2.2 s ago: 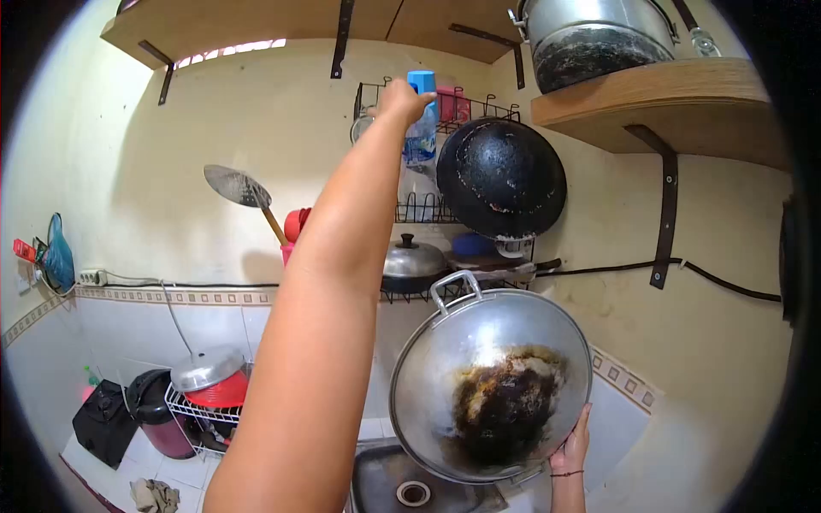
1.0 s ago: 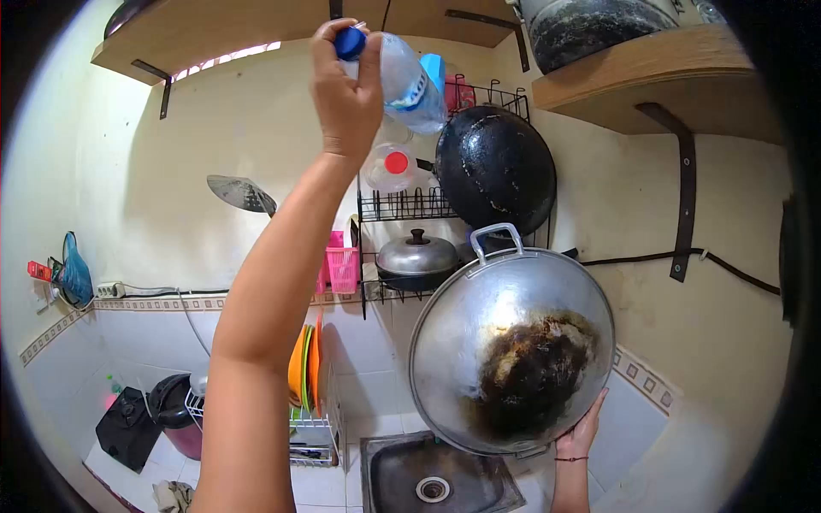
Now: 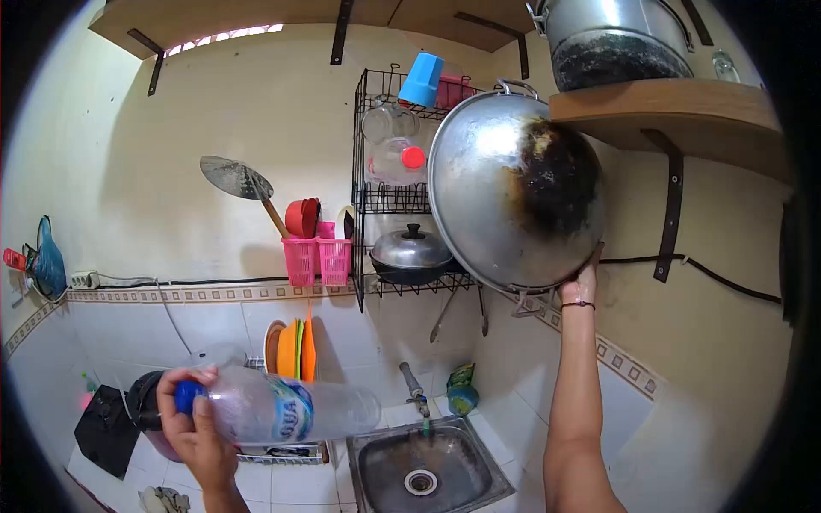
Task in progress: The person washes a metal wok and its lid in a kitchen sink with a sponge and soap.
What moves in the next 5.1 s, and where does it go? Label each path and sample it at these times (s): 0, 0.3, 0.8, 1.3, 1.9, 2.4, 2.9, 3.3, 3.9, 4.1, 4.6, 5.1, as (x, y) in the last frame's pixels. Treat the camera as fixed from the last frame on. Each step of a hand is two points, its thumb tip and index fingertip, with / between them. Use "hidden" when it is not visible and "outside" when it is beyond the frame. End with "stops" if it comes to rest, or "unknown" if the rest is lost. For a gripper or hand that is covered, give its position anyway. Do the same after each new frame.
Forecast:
large silver wok with scorched bottom: (516, 191) (509, 172) (499, 180) (499, 172) (499, 168) (498, 164) (494, 183) (498, 216) stops
clear plastic water bottle with blue cap: (282, 410) (331, 445) (361, 455) (358, 464) (359, 459) (357, 458) (364, 472) (399, 478) (430, 475) (427, 463) (429, 488) (398, 477)
left hand: (203, 397)/(187, 370) (280, 423)/(263, 400) (340, 439)/(327, 420) (334, 444)/(328, 427) (337, 444)/(332, 427) (339, 443)/(333, 428) (348, 452)/(340, 435) (390, 461)/(381, 444) (442, 485)/(432, 457) (413, 491)/(385, 459) outside/(404, 483) outside/(321, 495)
right hand: (600, 241)/(577, 234) (596, 218)/(575, 216) (589, 207)/(568, 214) (586, 210)/(565, 214) (585, 210)/(563, 215) (590, 202)/(565, 211) (575, 233)/(557, 232) (473, 431)/(472, 426) (427, 489)/(433, 445) (437, 464)/(453, 432) (442, 485)/(451, 458) (414, 456)/(420, 441)

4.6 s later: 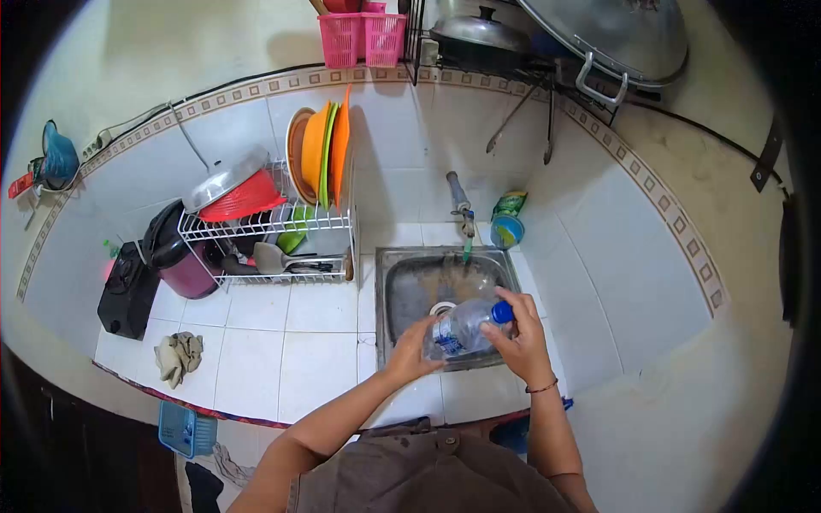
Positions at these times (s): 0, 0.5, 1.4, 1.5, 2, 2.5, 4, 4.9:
clear plastic water bottle with blue cap: (463, 328) (432, 306) (595, 479) outside outside hidden hidden hidden
left hand: (444, 362)/(434, 315) (357, 363)/(336, 323) (410, 397)/(425, 371) (430, 413)/(449, 389) (461, 481)/(484, 467) outside (392, 386)/(399, 373) (391, 330)/(386, 317)
right hand: (482, 328)/(500, 292) (457, 279)/(467, 259) (644, 483)/(660, 475) outside unknown

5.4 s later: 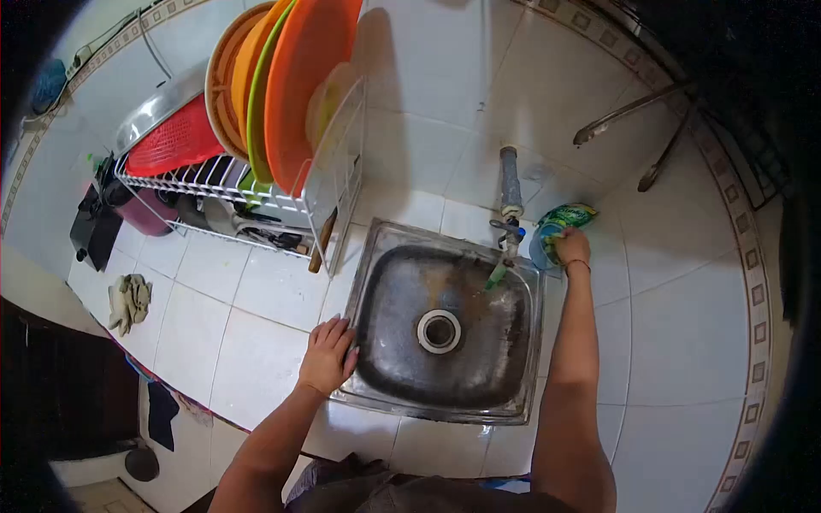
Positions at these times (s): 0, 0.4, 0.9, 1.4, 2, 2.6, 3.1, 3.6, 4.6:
yellow-green sponge: (553, 244) (412, 352) (393, 305) (415, 343) (447, 394) (414, 397) (513, 385) (526, 340) (516, 366)
right hand: (558, 242)/(558, 238) (421, 356)/(418, 345) (401, 324)/(401, 317) (444, 381)/(452, 382) (440, 403)/(441, 395) (419, 412)/(422, 399) (510, 406)/(513, 395) (530, 362)/(528, 351) (524, 382)/(518, 370)

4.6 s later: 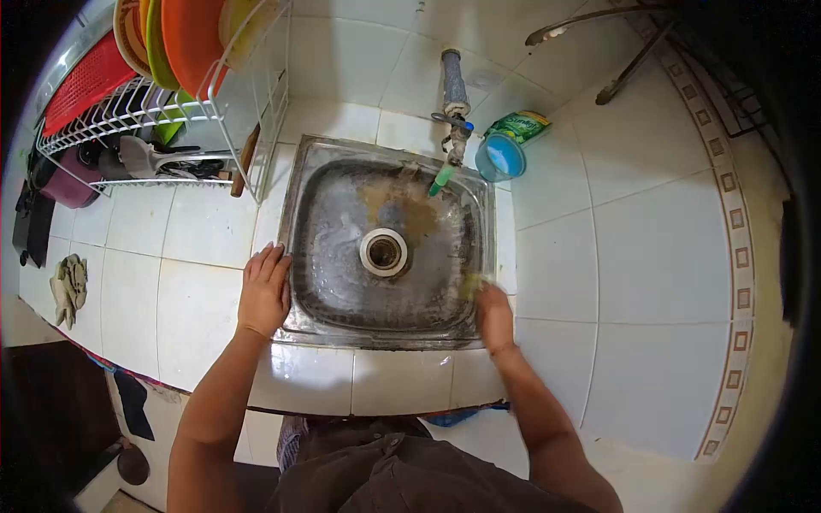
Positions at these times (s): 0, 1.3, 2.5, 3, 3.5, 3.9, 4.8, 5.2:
yellow-green sponge: (472, 285) (458, 231) (315, 312) (291, 314) (293, 257) (314, 160) (389, 190) (324, 221)
left hand: (283, 280)/(287, 257) (282, 282)/(288, 257) (268, 276)/(272, 250) (261, 273)/(268, 250) (265, 275)/(268, 249) (274, 277)/(275, 247) stops
right hand: (483, 302)/(476, 288) (460, 233)/(460, 228) (324, 340)/(317, 331) (286, 341)/(285, 336) (287, 283)/(283, 279) (299, 184)/(297, 176) (382, 192)/(390, 184) (339, 215)/(334, 207)

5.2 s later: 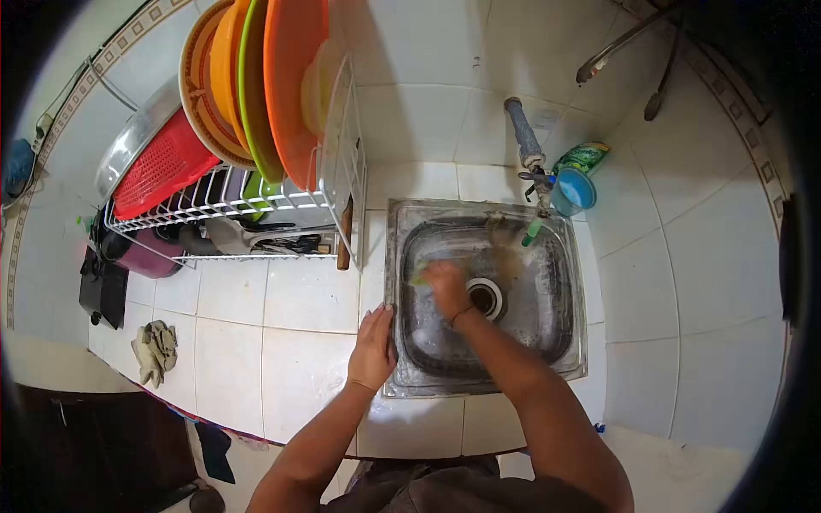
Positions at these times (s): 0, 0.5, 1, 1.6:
yellow-green sponge: (421, 278) (427, 352) (412, 329) (427, 289)
right hand: (435, 271)/(429, 264) (426, 344)/(421, 339) (411, 328)/(409, 320) (444, 288)/(441, 277)

